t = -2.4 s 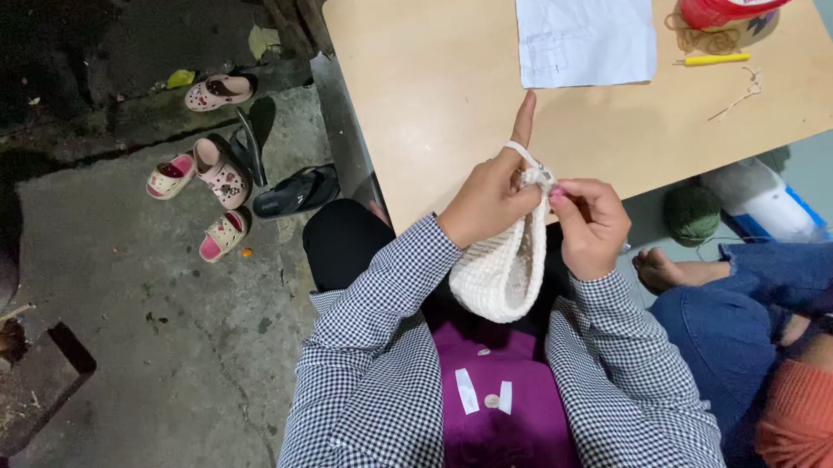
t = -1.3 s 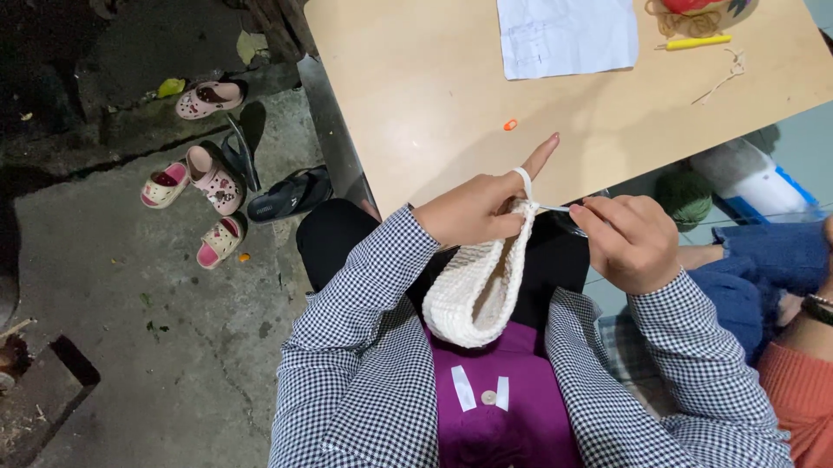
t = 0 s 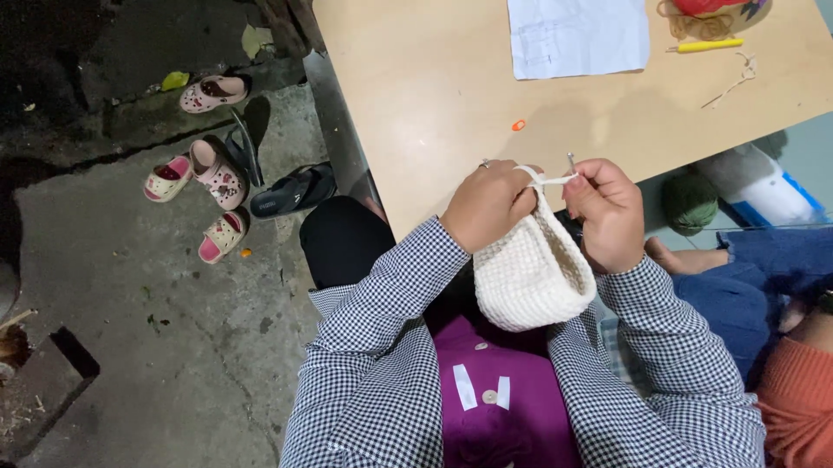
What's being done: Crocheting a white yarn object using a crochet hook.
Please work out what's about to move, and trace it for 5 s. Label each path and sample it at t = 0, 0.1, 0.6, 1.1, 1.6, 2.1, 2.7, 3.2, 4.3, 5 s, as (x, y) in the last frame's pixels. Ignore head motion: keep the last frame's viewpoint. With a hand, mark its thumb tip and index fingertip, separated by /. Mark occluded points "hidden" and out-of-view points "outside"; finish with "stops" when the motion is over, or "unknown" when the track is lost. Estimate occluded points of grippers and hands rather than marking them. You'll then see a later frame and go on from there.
white crocheted pouch: (531, 273) (537, 276) (525, 288) (550, 263) (521, 223) (512, 225) (492, 214) (492, 221) (482, 244) (488, 225)
pink-handled crochet hook: (574, 179) (571, 179) (572, 204) (560, 192) (541, 180) (534, 154) (490, 142) (484, 144) (483, 174) (491, 170)
left hand: (533, 189)/(523, 196) (535, 192)/(523, 195) (542, 242)/(567, 167) (520, 175)/(507, 193) (510, 189)/(503, 139) (499, 171)/(499, 111) (431, 174)/(432, 145) (486, 160)/(494, 128) (472, 200)/(455, 178) (463, 195)/(471, 177)
right hand: (573, 170)/(566, 182) (570, 171)/(563, 180) (538, 229)/(538, 200) (540, 206)/(527, 174) (542, 168)/(540, 169) (498, 175)/(504, 143) (491, 143)/(494, 149) (479, 144)/(483, 142) (495, 185)/(490, 155) (495, 174)/(487, 158)

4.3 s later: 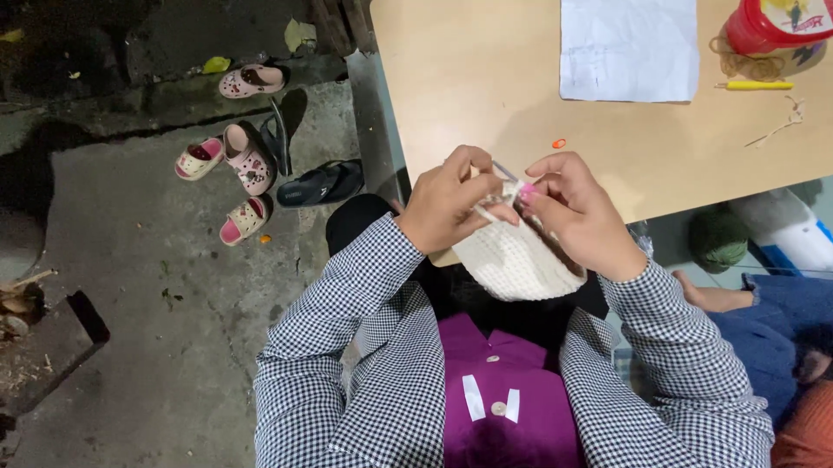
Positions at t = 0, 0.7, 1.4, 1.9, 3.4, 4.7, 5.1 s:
white crocheted pouch: (515, 257) (523, 239) (500, 249) (495, 244) (484, 266) (505, 249) (504, 251)
pink-handled crochet hook: (523, 189) (533, 185) (514, 195) (514, 189) (511, 231) (534, 204) (539, 205)
left hand: (511, 212)/(497, 188) (500, 206)/(511, 190) (490, 202)/(513, 187) (469, 189)/(474, 185) (484, 236)/(517, 201) (499, 224)/(519, 131) (503, 224)/(520, 123)
right hand: (534, 200)/(533, 170) (538, 189)/(531, 173) (516, 196)/(515, 185) (521, 195)/(518, 183) (536, 217)/(505, 219) (539, 208)/(514, 191) (546, 209)/(525, 189)

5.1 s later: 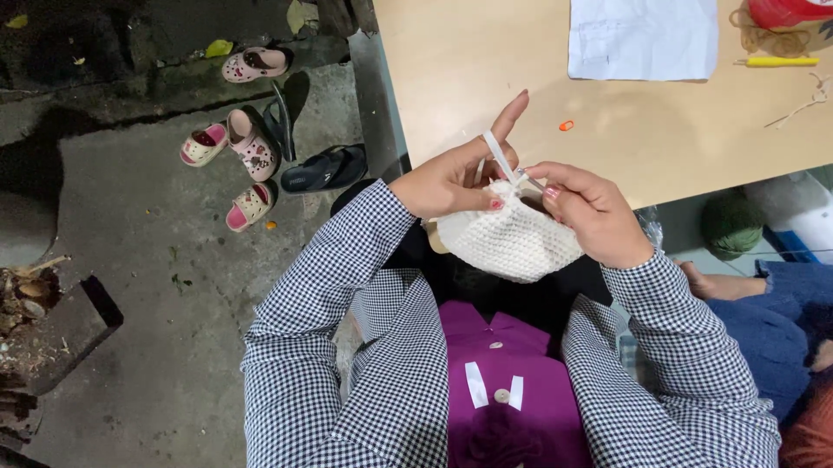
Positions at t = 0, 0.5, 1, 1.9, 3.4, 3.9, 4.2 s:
white crocheted pouch: (508, 238) (508, 236) (510, 233) (506, 215) (525, 216) (510, 229) (527, 231)
pink-handled crochet hook: (545, 190) (542, 194) (531, 187) (561, 146) (576, 144) (605, 159) (603, 168)
left hand: (507, 210)/(525, 104) (507, 207)/(523, 105) (496, 185)/(517, 103) (528, 149)/(540, 43) (554, 144)/(578, 74) (549, 160)/(580, 119) (551, 151)/(585, 105)
right hand: (552, 195)/(531, 174) (551, 198)/(532, 176) (537, 188)/(509, 165) (568, 153)/(550, 128) (581, 152)/(573, 124) (601, 161)/(565, 154) (609, 168)/(565, 149)

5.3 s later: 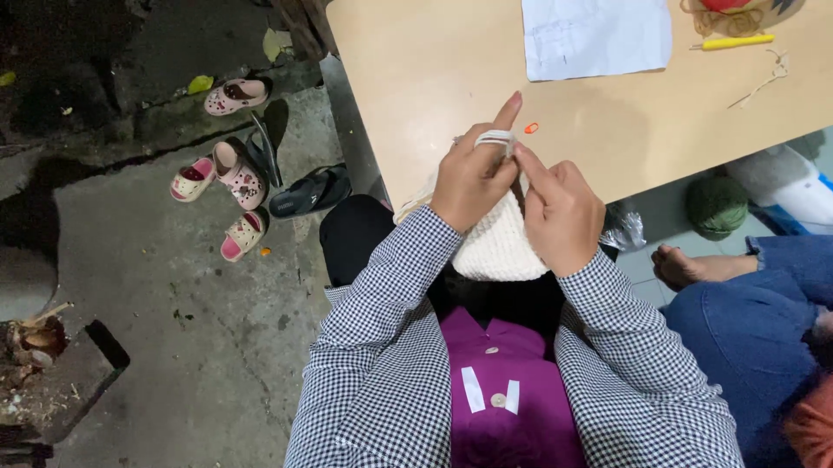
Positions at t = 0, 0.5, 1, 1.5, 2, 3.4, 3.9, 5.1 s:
white crocheted pouch: (498, 242) (493, 246) (492, 246) (487, 247) (491, 245) (504, 238) (485, 237) (479, 249)
pink-handled crochet hook: hidden (520, 193) (521, 185) (527, 184) (529, 180) (559, 184) (554, 176) (550, 185)
left hand: (518, 155)/(515, 149) (500, 168)/(476, 116) (503, 173)/(502, 151) (511, 178)/(497, 71) (511, 175)/(509, 66) (511, 161)/(516, 146) (518, 178)/(522, 163) (522, 187)/(550, 169)
right hand: (540, 181)/(519, 149) (524, 197)/(522, 183) (524, 189)/(526, 178) (530, 186)/(534, 179) (536, 181)/(531, 174) (553, 190)/(532, 154) (564, 182)/(547, 169) (553, 187)/(545, 182)

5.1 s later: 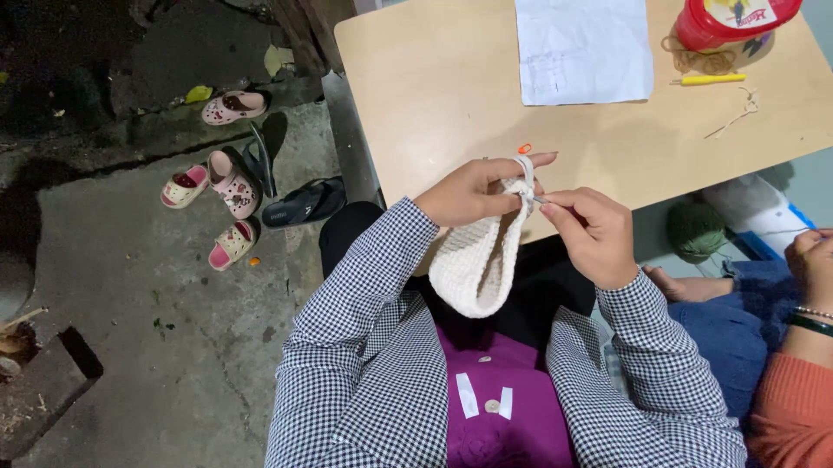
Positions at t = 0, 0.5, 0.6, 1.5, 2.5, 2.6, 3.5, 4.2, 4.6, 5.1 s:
white crocheted pouch: (476, 260) (489, 274) (490, 276) (460, 292) (456, 300) (456, 300) (446, 312) (535, 295) (521, 290) (534, 262)
pink-handled crochet hook: (544, 202) (552, 211) (553, 210) (551, 230) (555, 242) (556, 243) (554, 262) (553, 232) (552, 229) (550, 218)
left hand: (519, 202)/(545, 185) (521, 212)/(534, 193) (521, 220)/(535, 198) (511, 243)/(539, 229) (515, 256)/(561, 239) (514, 252)/(560, 242) (503, 270)/(551, 258) (551, 247)/(553, 231) (559, 245)/(548, 225) (532, 245)/(519, 238)
right hand: (547, 203)/(539, 198) (556, 209)/(560, 211) (559, 209)/(560, 212) (557, 225)/(571, 236) (563, 239)/(579, 250) (562, 238)/(578, 249) (560, 258)/(584, 271) (555, 241)/(550, 223) (552, 233)/(545, 211) (545, 222)/(536, 224)

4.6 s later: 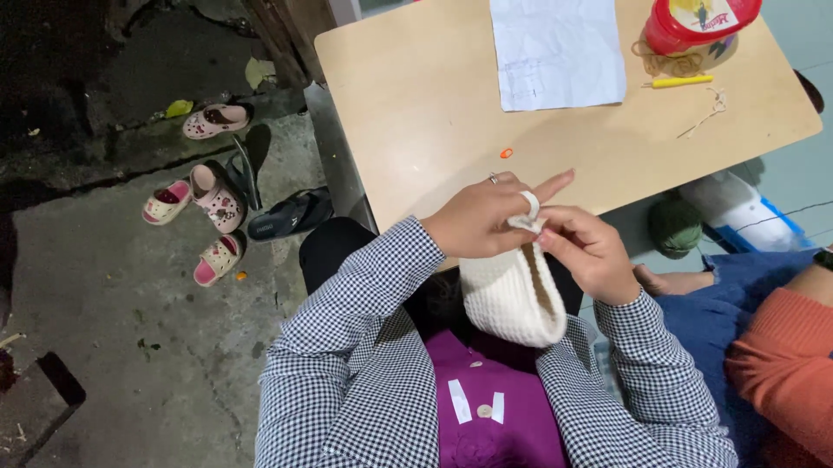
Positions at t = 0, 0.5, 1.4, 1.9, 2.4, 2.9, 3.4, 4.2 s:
white crocheted pouch: (512, 291) (522, 264) (521, 216) (511, 210) (508, 258) (502, 280) (512, 305) (461, 299)
pink-handled crochet hook: (539, 230) (536, 219) (532, 198) (557, 197) (556, 224) (530, 226) (544, 229) (557, 216)
left hand: (546, 245)/(534, 226) (520, 246)/(506, 240) (517, 199)/(509, 186) (491, 210)/(509, 203) (533, 225)/(520, 180) (516, 220)/(510, 170) (523, 241)/(528, 196) (508, 232)/(518, 234)
right hand: (538, 234)/(531, 213) (531, 223)/(523, 225) (536, 206)/(534, 179) (558, 201)/(561, 165) (548, 226)/(565, 186) (535, 231)/(543, 212) (540, 232)/(550, 221) (583, 218)/(568, 214)

